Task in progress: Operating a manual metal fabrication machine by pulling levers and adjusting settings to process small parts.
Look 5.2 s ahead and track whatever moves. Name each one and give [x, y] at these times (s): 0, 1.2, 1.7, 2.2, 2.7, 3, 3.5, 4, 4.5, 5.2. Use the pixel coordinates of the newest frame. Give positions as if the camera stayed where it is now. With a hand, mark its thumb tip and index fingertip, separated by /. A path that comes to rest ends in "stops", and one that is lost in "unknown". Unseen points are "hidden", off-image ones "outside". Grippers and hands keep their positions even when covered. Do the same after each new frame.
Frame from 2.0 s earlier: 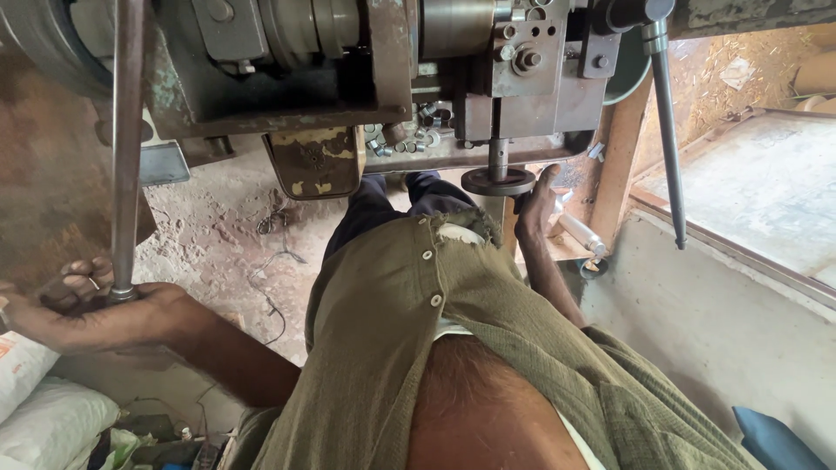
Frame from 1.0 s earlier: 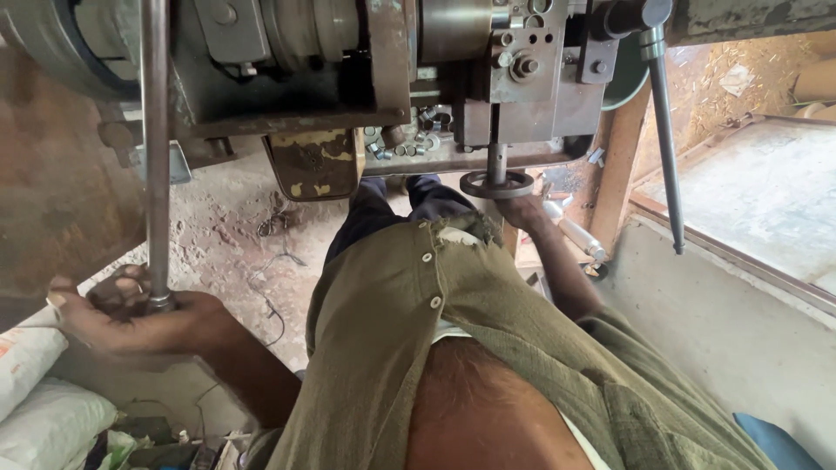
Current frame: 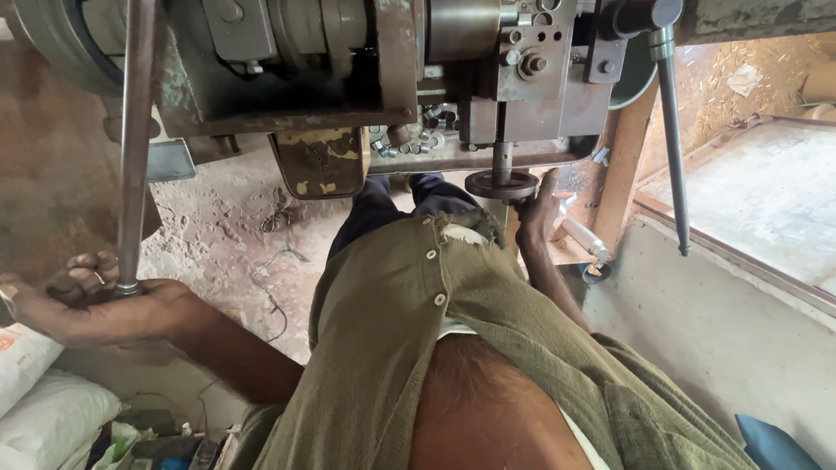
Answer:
left hand: [46, 314]/[10, 274] [51, 306]/[26, 271] [50, 294]/[31, 276] [43, 309]/[67, 275] [67, 315]/[90, 279] [77, 317]/[99, 280] [86, 313]/[95, 276] [110, 268]/[67, 297] [87, 304]/[91, 276] [68, 324]/[98, 280]
right hand: [555, 172]/[517, 182] [514, 208]/[498, 210] [477, 195]/[473, 183] [493, 193]/[488, 196] [573, 166]/[524, 175] [575, 166]/[524, 174] [508, 188]/[503, 184] [491, 190]/[480, 176] [496, 187]/[496, 173] [575, 165]/[527, 175]

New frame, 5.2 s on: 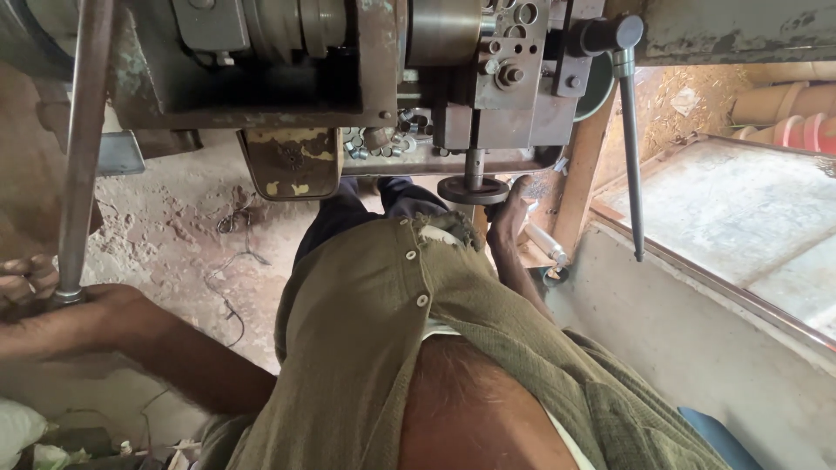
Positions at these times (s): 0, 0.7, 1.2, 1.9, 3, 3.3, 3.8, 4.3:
long shiny steel lever: [82, 149] [82, 147] [84, 144] [84, 148] [85, 151] [100, 150] [86, 146] [87, 146]
left hand: outside/[21, 290] [8, 315]/outside [23, 305]/outside outside outside [30, 321]/outside outside outside/[8, 290]
right hand: [531, 179]/[487, 188] [482, 199]/[473, 193] [451, 209]/[439, 197] [502, 189]/[475, 193] [462, 202]/[452, 195] [463, 206]/[453, 194] [477, 213]/[471, 203] [509, 192]/[486, 208]

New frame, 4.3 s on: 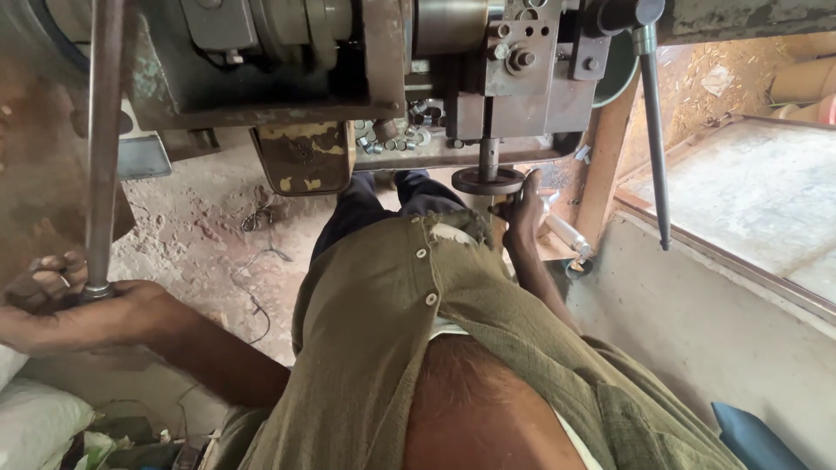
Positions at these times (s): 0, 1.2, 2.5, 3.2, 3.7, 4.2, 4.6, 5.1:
long shiny steel lever: [103, 146] [99, 146] [114, 141] [111, 140] [107, 141] [113, 143] [128, 138] [156, 100]
round metal handwheel: [489, 180] [486, 177] [490, 184] [492, 179] [489, 179] [490, 175] [484, 171] [469, 158]
left hand: [2, 324]/[38, 286] [9, 325]/[35, 289] [6, 314]/[4, 281] [15, 319]/outside [15, 318]/[10, 274] [18, 304]/[2, 269] [43, 277]/[34, 248] [184, 205]/[151, 179]
right hand: [525, 178]/[501, 195] [474, 189]/[471, 185] [510, 181]/[484, 183] [553, 168]/[505, 181] [550, 168]/[501, 179] [496, 191]/[491, 191] [489, 178]/[481, 179] [472, 180]/[467, 165]

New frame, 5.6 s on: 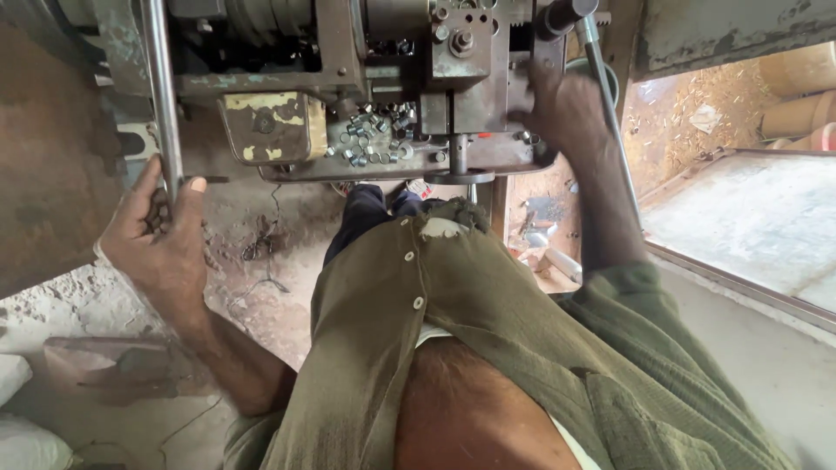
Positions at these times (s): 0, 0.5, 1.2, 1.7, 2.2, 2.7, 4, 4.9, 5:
long shiny steel lever: [163, 91] [173, 93] [170, 84] [162, 87] [162, 102] [155, 139] [143, 108] stops
dark tapered lever with round hub: [615, 128] [615, 128] [615, 128] [615, 128] [610, 90] [606, 59] [592, 77] hidden hidden
left hand: [199, 184]/[153, 156] [197, 184]/[162, 166] [196, 189]/[166, 178] [191, 189]/[157, 178] [188, 197]/[152, 186] [179, 201]/[148, 196] [170, 207]/[150, 205] [172, 200]/[151, 200] [174, 199]/[152, 201]
right hand: [504, 124]/[529, 82] [512, 40]/outside outside outside outside [585, 98]/[667, 44] [566, 99]/[589, 73] [571, 57]/[589, 57] unknown

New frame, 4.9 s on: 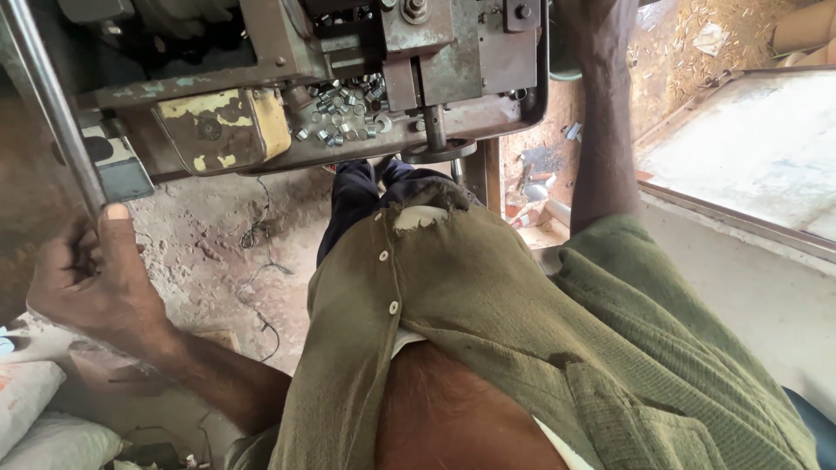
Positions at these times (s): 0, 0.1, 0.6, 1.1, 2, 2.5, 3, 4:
long shiny steel lever: [59, 111] [60, 113] [63, 117] [71, 135] [117, 181] [112, 181] [98, 161] [80, 176]
dark tapered lever with round hub: hidden hidden hidden [604, 93] [622, 127] [621, 119] [607, 107] [607, 107]
left hand: [114, 211]/[94, 213] [116, 210]/[95, 214] [116, 206]/[94, 208] [136, 219]/[122, 211] [182, 233]/[169, 220] [176, 231]/[163, 219] [173, 234]/[156, 227] outside

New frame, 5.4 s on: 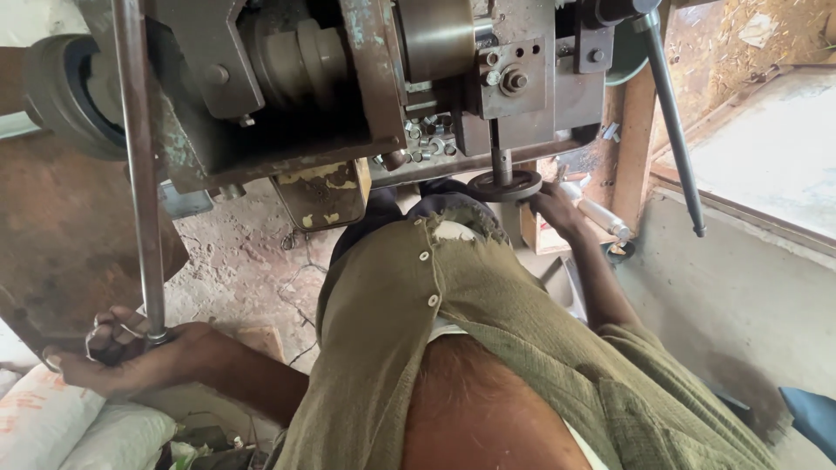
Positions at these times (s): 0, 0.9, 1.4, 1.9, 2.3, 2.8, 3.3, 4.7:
left hand: [62, 370]/[45, 343] [69, 371]/[35, 349] [71, 376]/[47, 341] [73, 374]/[59, 343] [73, 367]/[56, 338] [76, 370]/[43, 336] [81, 361]/[51, 331] [65, 363]/[36, 329]
right hand: [513, 201]/[504, 202] [476, 209]/[474, 199] [562, 176]/[525, 183] [570, 174]/[537, 205] [562, 171]/[524, 194] [491, 190]/[486, 186] [488, 195]/[483, 201] [557, 166]/[513, 176]

